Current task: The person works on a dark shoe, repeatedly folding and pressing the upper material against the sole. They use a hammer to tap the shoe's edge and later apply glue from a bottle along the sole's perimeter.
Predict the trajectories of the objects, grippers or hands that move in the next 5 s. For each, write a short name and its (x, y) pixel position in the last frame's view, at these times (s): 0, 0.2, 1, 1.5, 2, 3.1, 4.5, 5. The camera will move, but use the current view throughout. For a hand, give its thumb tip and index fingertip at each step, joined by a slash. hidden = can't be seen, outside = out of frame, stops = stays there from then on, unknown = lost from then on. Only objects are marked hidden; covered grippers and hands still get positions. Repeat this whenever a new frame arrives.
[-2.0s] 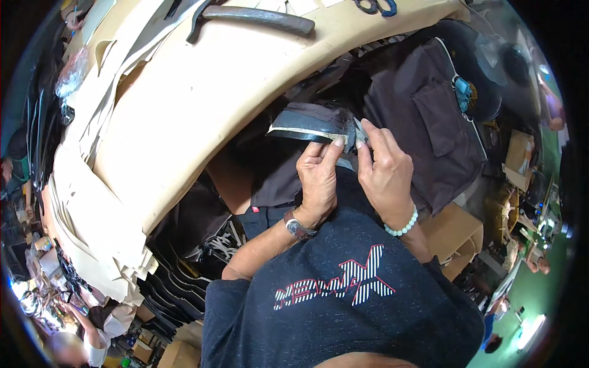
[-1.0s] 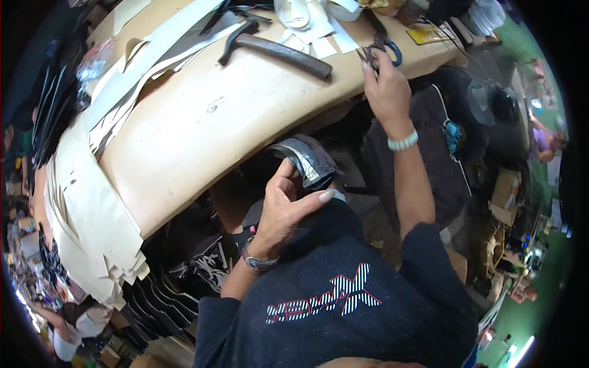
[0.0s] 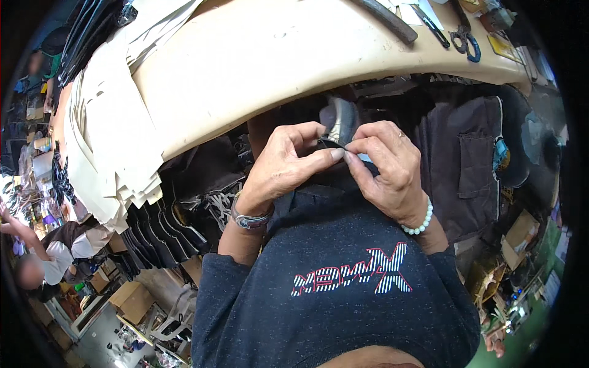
dark leather shoe upper with fabric lining: (339, 127) (331, 129) (314, 192) (315, 190) (318, 189) (322, 196) (337, 148) (333, 141)
left hand: (340, 154)/(341, 146) (337, 156)/(333, 154) (306, 193)/(304, 198) (305, 191)/(303, 197) (305, 190)/(305, 190) (315, 193)/(314, 195) (311, 162)/(320, 147) (321, 150)/(335, 132)
right hand: (351, 155)/(358, 149) (345, 159)/(353, 155) (330, 188)/(322, 173) (328, 182)/(327, 176) (329, 179)/(324, 174) (326, 189)/(333, 185) (427, 73)/(426, 60) (434, 34)/(435, 29)

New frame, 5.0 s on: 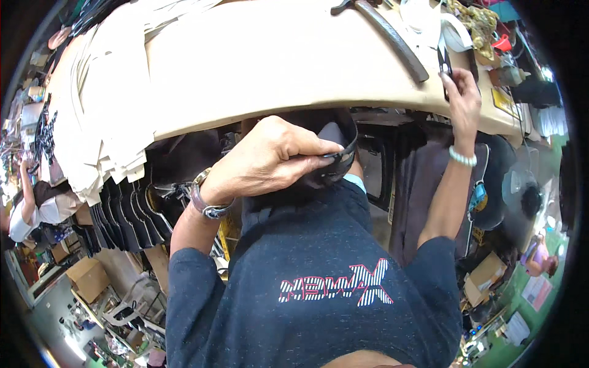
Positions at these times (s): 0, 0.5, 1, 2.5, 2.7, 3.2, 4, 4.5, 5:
dark leather shoe upper with fabric lining: (333, 156) (327, 182) (325, 184) (323, 179) (318, 183) (319, 185) (316, 181) (317, 189) (320, 189)
small black thread snips: (445, 66) (348, 172) (340, 171) (448, 72) stops
left hand: (321, 162)/(337, 148) (314, 179)/(332, 164) (316, 179)/(333, 165) (314, 175)/(319, 165) (296, 173)/(299, 167) (294, 178)/(299, 166) (294, 196)/(307, 193) (290, 209)/(292, 189) (300, 206)/(302, 206)
right hand: (444, 77)/(446, 72) (353, 181)/(357, 153) (349, 177)/(351, 155) (342, 148)/(324, 138) (336, 175)/(331, 147) (333, 164)/(326, 157) (323, 192)/(325, 192) (331, 202)/(339, 196) (341, 206)/(346, 198)

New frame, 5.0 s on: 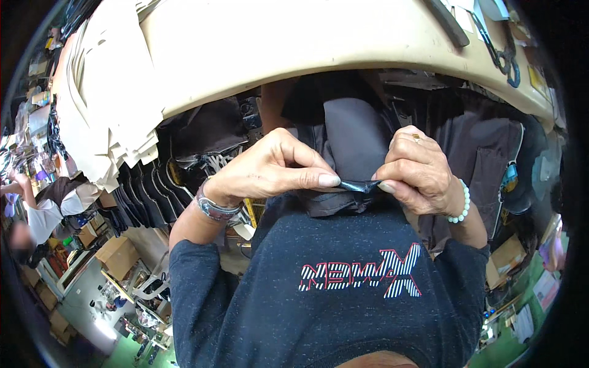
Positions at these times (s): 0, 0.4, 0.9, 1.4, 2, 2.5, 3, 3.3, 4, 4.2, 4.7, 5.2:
dark leather shoe upper with fabric lining: (354, 166) (356, 168) (356, 172) (362, 187) (366, 223) (364, 182) (358, 141) (340, 84) (335, 84) (329, 87) (327, 85) (326, 83)
hammer with wooden handle: (446, 20) (446, 20) (446, 20) (446, 20) (446, 20) (446, 20) (446, 20) (446, 20) (393, 14) (355, 40) (396, 13) (390, 27)
left hand: (332, 187)/(333, 185) (340, 195)/(341, 189) (350, 202)/(351, 195) (362, 188)/(359, 182) (378, 219)/(362, 216) (356, 159)/(362, 154) (312, 118)/(318, 117) (287, 22)/(278, 18) (292, 19)/(289, 18) stops
right hand: (378, 186)/(384, 177) (378, 183)/(381, 174) (379, 188)/(376, 179) (379, 175)/(380, 174) (401, 210)/(390, 199) (392, 138)/(393, 150) (428, 106)/(429, 117) (429, 32)/(432, 18) (410, 59)/(415, 15) (386, 68)/(384, 20) (395, 62)/(404, 15) (401, 71)/(408, 26)

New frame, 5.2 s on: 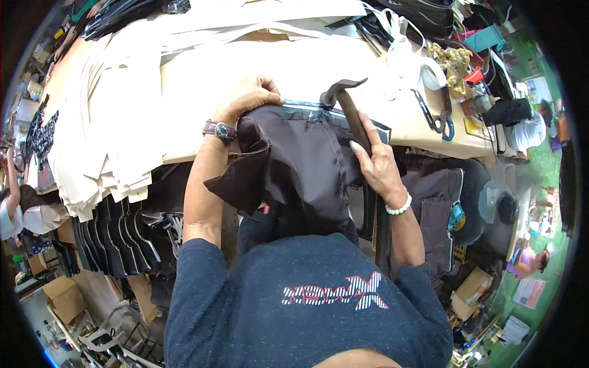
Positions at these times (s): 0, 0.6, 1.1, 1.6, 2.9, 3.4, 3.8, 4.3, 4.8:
dark leather shoe upper with fabric lining: (299, 158) (300, 161) (296, 162) (295, 159) (335, 152) (336, 160) (342, 153) (317, 181) (277, 204)
hammer with wooden handle: (352, 118) (370, 137) (336, 128) (369, 141) (383, 87) stops
yellow glue squeeze bottle: (478, 105) (478, 105) (478, 105) (478, 105) (474, 104) (505, 130) (462, 90) (456, 111) (406, 114)
left hand: (282, 103)/(278, 100) (280, 103)/(274, 99) (279, 104)/(274, 101) (279, 102)/(273, 101) (321, 127)/(323, 105) (322, 132)/(328, 108) (330, 130)/(341, 109) (335, 168)/(330, 159) (266, 217)/(267, 189)
right hand: (356, 148)/(364, 115) (368, 162)/(385, 133) (343, 161)/(348, 127) (353, 167)/(372, 137) (464, 104)/(484, 117) (494, 121)/(499, 124) (477, 114)/(483, 97) (481, 128)/(489, 112) (444, 130)/(428, 83)

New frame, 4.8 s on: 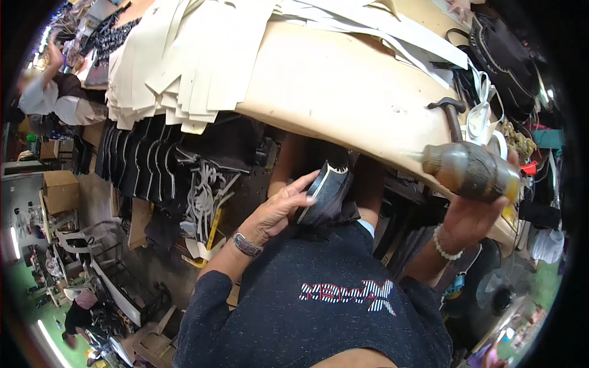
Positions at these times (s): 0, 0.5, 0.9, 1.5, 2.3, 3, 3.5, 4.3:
dark leather shoe upper with fabric lining: (327, 195) (324, 209) (330, 213) (356, 215) (362, 198) (360, 191) (362, 194) (366, 188)
yellow glue squeeze bottle: (469, 171) (397, 169) (403, 178) (439, 211) (434, 208) (431, 222) (431, 223) (423, 221)
left hand: (314, 202)/(323, 178) (315, 212)/(327, 190) (321, 218)/(336, 192) (341, 228)/(356, 184) (338, 224)/(351, 182) (341, 218)/(354, 175) (346, 220)/(357, 177) (343, 218)/(350, 171)
right hand: (496, 198)/(497, 154) (424, 177)/(426, 153) (437, 188)/(426, 168) (466, 241)/(480, 200) (463, 236)/(472, 202) (440, 278)/(485, 224) (438, 268)/(481, 228) (453, 260)/(471, 199)

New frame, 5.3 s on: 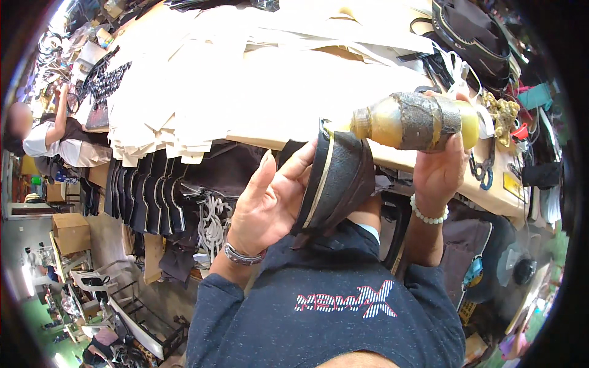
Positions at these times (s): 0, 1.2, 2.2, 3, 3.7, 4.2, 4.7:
dark leather shoe upper with fabric lining: (336, 179) (340, 180) (329, 173) (330, 166) (319, 179) stops
yellow glue squeeze bottle: (414, 122) (417, 130) (408, 172) (380, 180) (378, 124) (405, 135) (406, 125)
left hand: (260, 147)/(324, 140) (268, 144)/(331, 142) (273, 132)/(336, 138) (275, 118)/(330, 120) (237, 153)/(314, 159) (231, 141)/(310, 147) (230, 140)/(313, 143)
right hand: (455, 133)/(457, 93) (456, 140)/(457, 103) (436, 182)/(468, 132) (400, 179)/(410, 133) (410, 119)/(391, 103) (452, 141)/(440, 106) (443, 135)/(446, 102)

